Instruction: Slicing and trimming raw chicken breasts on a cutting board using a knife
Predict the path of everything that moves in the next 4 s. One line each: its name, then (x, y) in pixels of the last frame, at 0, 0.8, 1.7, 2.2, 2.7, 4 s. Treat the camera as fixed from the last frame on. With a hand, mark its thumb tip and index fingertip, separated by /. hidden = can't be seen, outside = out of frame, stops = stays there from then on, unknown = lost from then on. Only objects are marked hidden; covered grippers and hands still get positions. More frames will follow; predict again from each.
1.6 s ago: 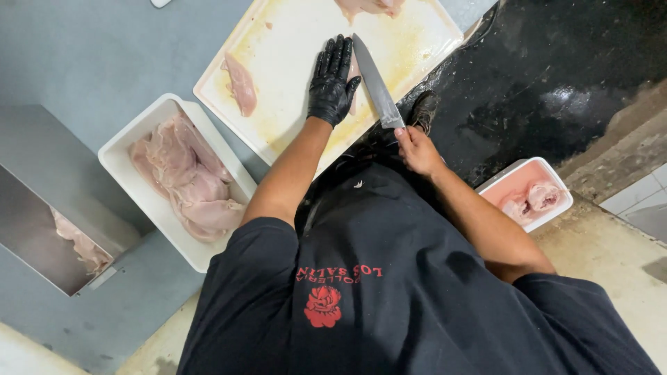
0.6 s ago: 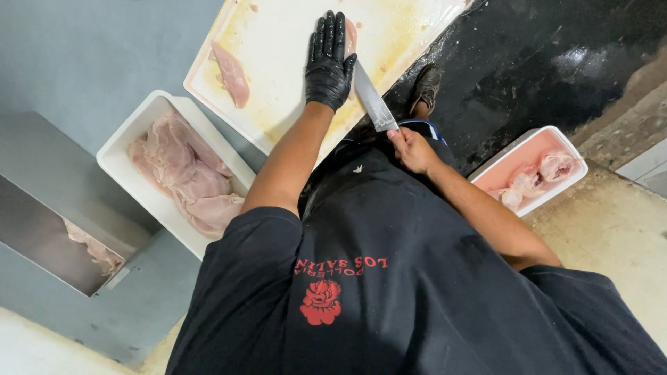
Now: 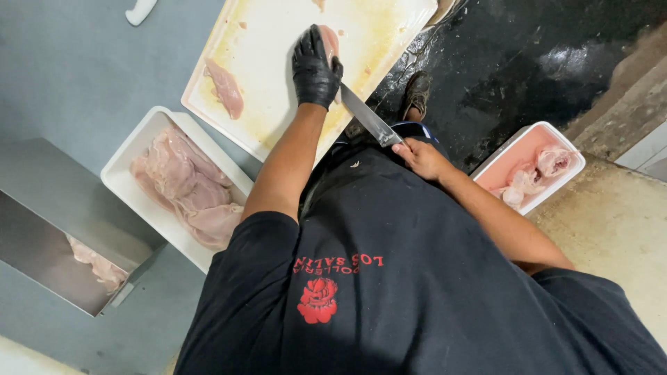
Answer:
large chef's knife with dark handle: (370, 118) (352, 85) (349, 104) (354, 110) (427, 91) (414, 86)
small chicken tenderloin: (329, 54) (324, 62) (324, 60) (325, 60) (346, 3) hidden
small chicken tenderloin: (224, 89) (224, 89) (224, 89) (224, 89) (224, 89) (326, 61)
left hand: (332, 55)/(317, 27) (318, 59)/(313, 47) (316, 57)/(313, 56) (311, 56)/(309, 54) outside/(329, 3) (319, 45)/(313, 35)
right hand: (394, 146)/(401, 156) (375, 122)/(381, 136) (369, 141)/(377, 154) (378, 144)/(386, 157) (439, 138)/(443, 152) (429, 134)/(435, 148)

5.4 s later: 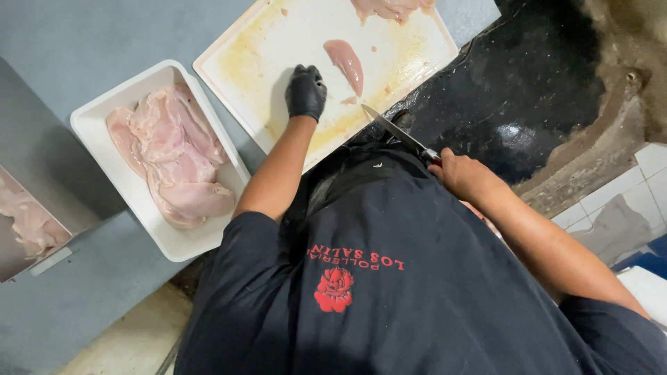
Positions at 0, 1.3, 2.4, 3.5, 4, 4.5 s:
large chef's knife with dark handle: (401, 134) (406, 102) (383, 82) (374, 97) (378, 120) (387, 135)
right hand: (430, 166)/(446, 169) (425, 144)/(436, 153) (404, 118)/(408, 133) (390, 125)/(399, 139) (394, 145)/(401, 161) (411, 163)/(416, 175)

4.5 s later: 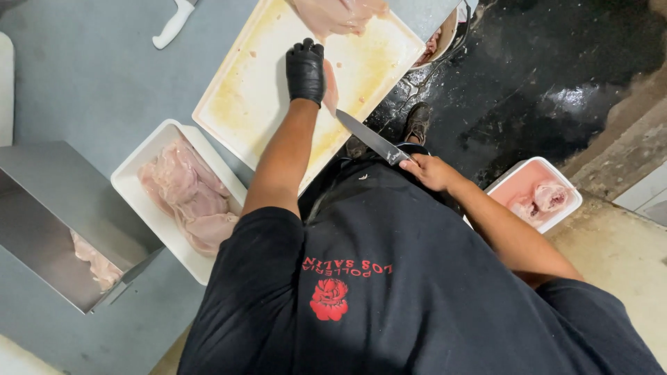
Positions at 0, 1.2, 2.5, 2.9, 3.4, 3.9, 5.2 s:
large chef's knife with dark handle: (373, 140) (352, 120) (434, 59) (474, 25) (511, 24) (499, 33) (373, 92)
small chicken tenderloin: (328, 83) (329, 82) (340, 73) outside hidden hidden hidden
stack of thin chicken fillets: (338, 14) (338, 14) (338, 14) outside outside (330, 18) (81, 264)
left hand: (317, 67)/(317, 58) (315, 90)/(316, 80) (339, 64)/(331, 64) outside outside (312, 5)/(306, 9) (132, 144)/(110, 139)
right hand: (402, 162)/(411, 173) (374, 151)/(385, 165) (461, 99)/(469, 115) (507, 62)/(516, 78) (541, 63)/(544, 84) (535, 65)/(545, 85) (399, 123)/(417, 123)

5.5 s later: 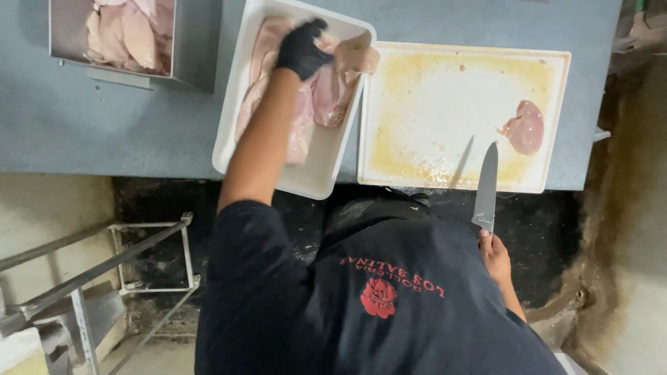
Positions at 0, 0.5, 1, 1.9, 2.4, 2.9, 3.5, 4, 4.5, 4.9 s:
large chef's knife with dark handle: (486, 192) (500, 215) (535, 230) (539, 271) (527, 217) (492, 179) (495, 187) (517, 203) (520, 219) (524, 219)
rounded chicken slice: (524, 128) (524, 128) (524, 128) (508, 134) (440, 111) hidden hidden hidden hidden hidden
small pale chicken slice: (361, 59) (358, 65) (453, 54) (512, 148) (453, 106) hidden hidden hidden hidden hidden
whole chicken breast: (292, 138) (292, 138) (292, 138) (292, 138) (292, 138) (292, 138) (289, 142) (400, 96) (476, 144) (494, 146)
left hand: (338, 68)/(338, 39) (342, 68)/(337, 58) (434, 49)/(443, 37) (512, 125)/(514, 103) (444, 93)/(452, 83) unknown
right hand: (484, 229)/(480, 237) (494, 251)/(485, 258) (523, 263)/(514, 278) (524, 299)/(510, 309) (518, 252)/(507, 265) (490, 218)/(484, 227) (493, 225)/(486, 240) (509, 238)/(503, 255) (503, 257)/(493, 266) (511, 254)/(507, 269)

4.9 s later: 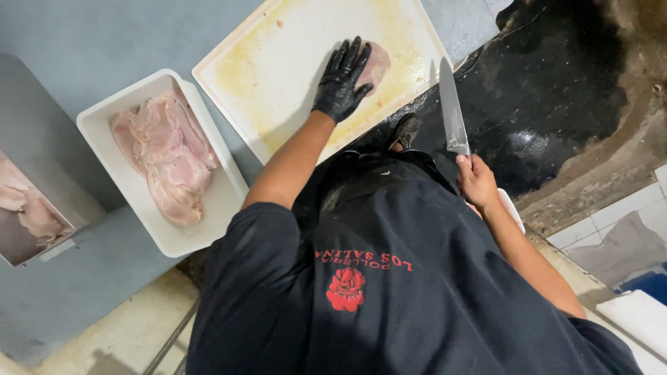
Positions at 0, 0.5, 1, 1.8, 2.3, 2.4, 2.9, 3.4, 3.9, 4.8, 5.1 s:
large chef's knife with dark handle: (452, 112) (446, 105) (405, 115) (351, 99) (374, 112) (351, 102) (366, 132) (362, 140) (378, 123) (469, 113) (568, 102)
small white scrap of chicken fat: hidden hidden hidden hidden hidden hidden hidden (340, 138) (339, 131) (401, 134) hidden
left hand: (371, 81)/(367, 45) (330, 112)/(330, 89) (347, 102)/(346, 100) (337, 98)/(336, 100) (342, 99)/(343, 98) (343, 103)/(340, 103) (332, 109)/(336, 108) (307, 107)/(308, 105) (341, 129)/(341, 121) (402, 136)/(403, 127) (491, 90)/(483, 93)
right hand: (460, 155)/(465, 172) (454, 152)/(458, 166) (426, 155)/(439, 167) (382, 127)/(391, 137) (402, 127)/(418, 135) (384, 123)/(396, 132) (391, 144)/(408, 159) (389, 163)/(404, 169) (409, 152)/(425, 156) (487, 155)/(499, 164) (557, 152)/(556, 164)

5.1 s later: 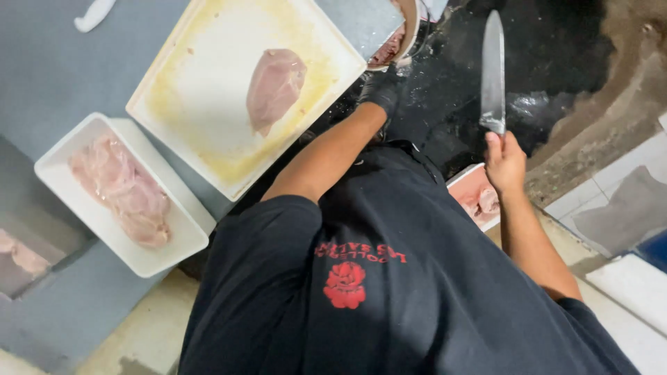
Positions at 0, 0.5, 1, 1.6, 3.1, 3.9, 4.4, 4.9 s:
large chef's knife with dark handle: (493, 79) (417, 80) (315, 84) (295, 115) (351, 121) (330, 95) (313, 63) (308, 75)
whole chicken breast: (275, 90) (278, 81) (272, 78) (267, 83) (285, 80) stops
left hand: (408, 78)/(407, 80) (271, 113)/(253, 114) (260, 94)/(248, 93) (255, 112)/(245, 112) unknown
right hand: (488, 132)/(491, 144) (444, 123)/(458, 134) (362, 115)/(382, 114) (331, 137)/(349, 129) (363, 167)/(375, 166) (351, 130)/(357, 148) (334, 101)/(343, 119) (332, 107)/(346, 124)

